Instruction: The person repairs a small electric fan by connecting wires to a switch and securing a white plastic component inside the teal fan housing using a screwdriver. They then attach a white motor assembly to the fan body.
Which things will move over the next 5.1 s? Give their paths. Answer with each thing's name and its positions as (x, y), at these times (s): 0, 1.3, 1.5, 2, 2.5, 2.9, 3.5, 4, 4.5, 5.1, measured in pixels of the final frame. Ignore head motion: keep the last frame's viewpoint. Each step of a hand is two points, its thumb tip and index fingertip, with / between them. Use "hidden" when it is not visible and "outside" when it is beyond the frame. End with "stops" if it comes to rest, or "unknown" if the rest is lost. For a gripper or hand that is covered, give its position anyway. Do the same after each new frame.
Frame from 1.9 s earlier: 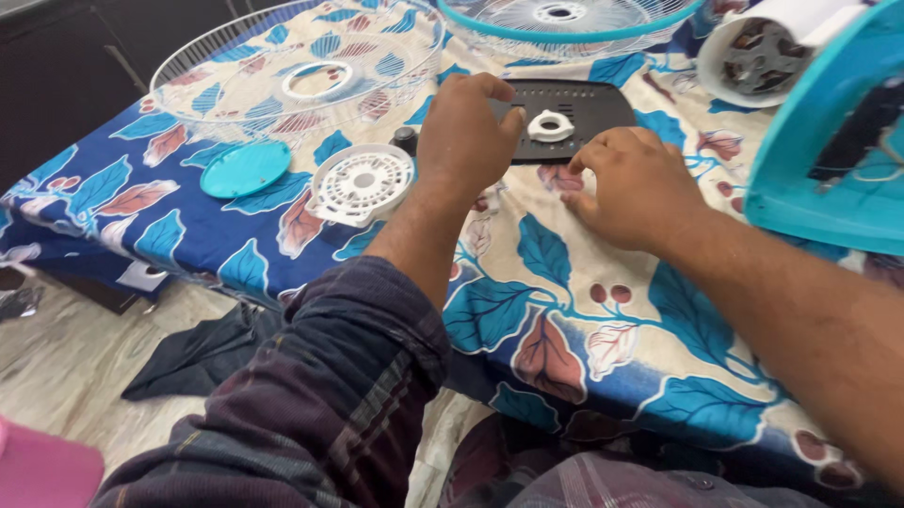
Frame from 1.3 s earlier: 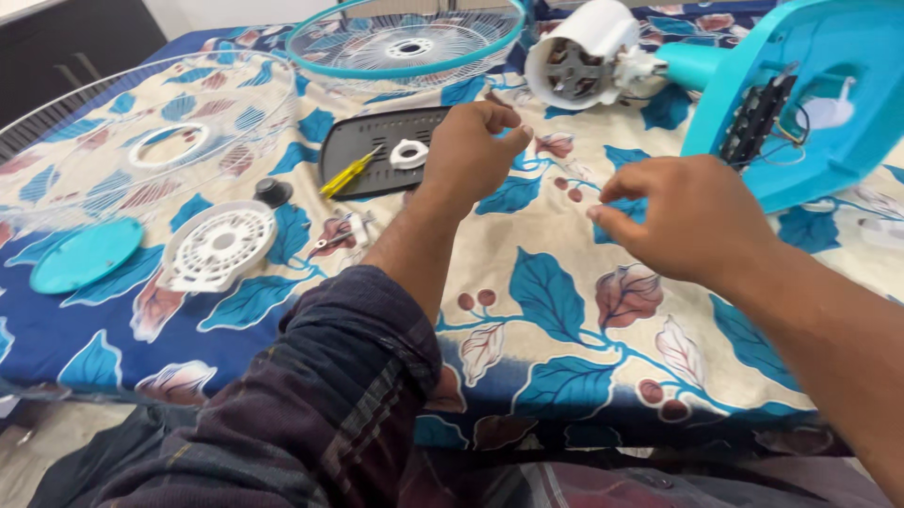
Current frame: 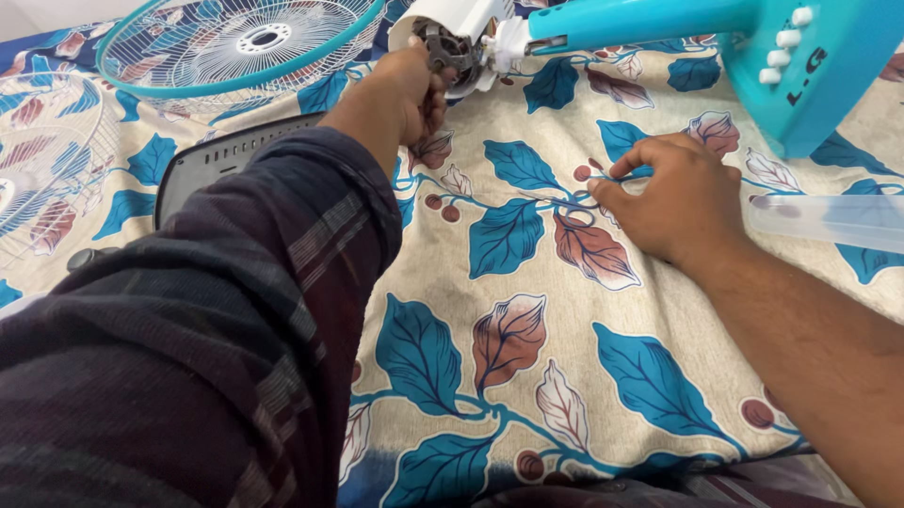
teal fan body with white motor: (600, 24) (566, 80) (562, 70) (552, 75) (554, 75) (550, 73) (527, 82) stops
white perforated round motor cover: (24, 351) (24, 351) (24, 351) (24, 351) (24, 351) (24, 351) (24, 351) (22, 341) outside outside
metal bolt: hidden hidden hidden hidden hidden hidden hidden hidden (25, 372) (150, 254)
left hand: (417, 40)/(442, 74) (415, 161)/(445, 181) (415, 160)/(445, 181) (423, 150)/(447, 179) (420, 154)/(445, 177) (422, 152)/(449, 175) (332, 209)/(325, 211) outside outside outside
right hand: (593, 192)/(622, 182) (588, 170)/(607, 159) (635, 70)/(631, 96) (604, 22)/(580, 50) (612, 23)/(584, 46) (610, 18)/(579, 42) (350, 145)/(386, 136) (127, 360)/(140, 314) (36, 379)/(39, 343) (142, 246)/(142, 236)

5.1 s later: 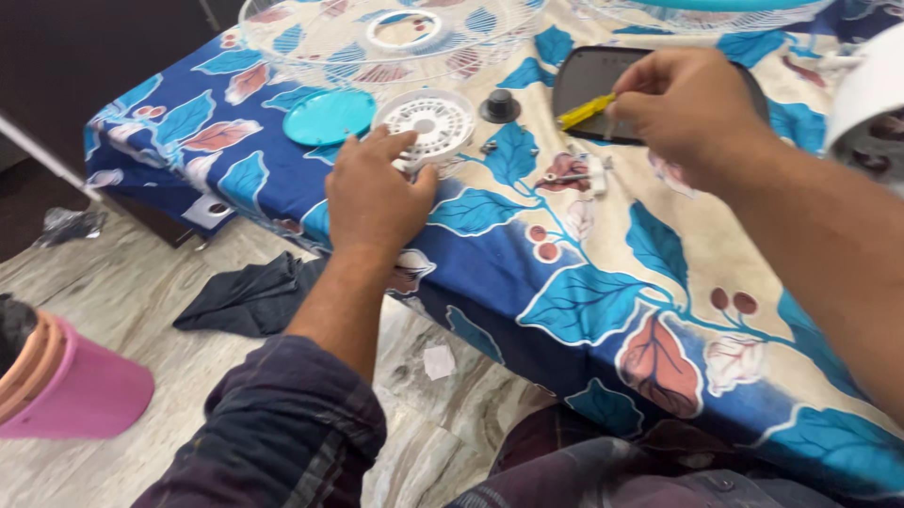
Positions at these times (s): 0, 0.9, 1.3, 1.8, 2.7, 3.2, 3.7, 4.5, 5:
metal bolt: (610, 123) (654, 170) (742, 189) outside outside outside hidden hidden outside
left hand: (431, 169)/(412, 137) (564, 180)/(555, 177) (550, 149)/(537, 144) outside/(882, 72) outside/(883, 84) outside/(880, 90) outside/(883, 80) outside/(867, 90) (886, 22)/(846, 55)
right hand: (614, 113)/(616, 104) (648, 174)/(647, 161) (730, 199)/(710, 184) outside outside outside outside outside outside

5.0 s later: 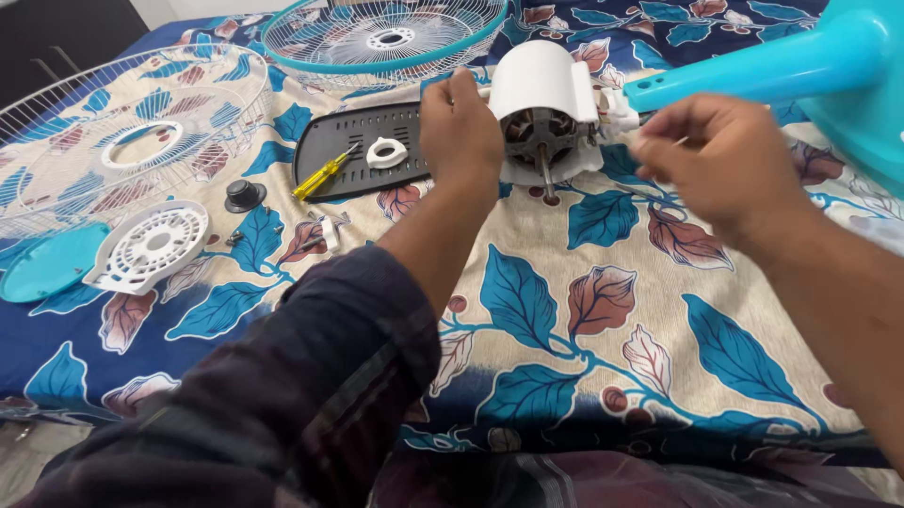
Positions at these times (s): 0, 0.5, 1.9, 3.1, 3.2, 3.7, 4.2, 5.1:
teal fan body with white motor: (685, 87) (685, 87) (691, 83) (707, 52) (708, 51) (713, 51) (686, 104) (647, 99)
left hand: (460, 70)/(467, 90) (610, 142)/(598, 141) (560, 145)/(570, 135) (598, 54)/(595, 34) (597, 41)/(587, 34) outside/(567, 10) (535, 47)/(509, 57) outside/(475, 35)
right hand: (638, 144)/(643, 134) (630, 181)/(618, 203) (669, 93)/(654, 116) (723, 32)/(664, 29) (737, 35)/(666, 39) (731, 27)/(689, 74) (682, 66)/(672, 121) (637, 72)/(620, 110)

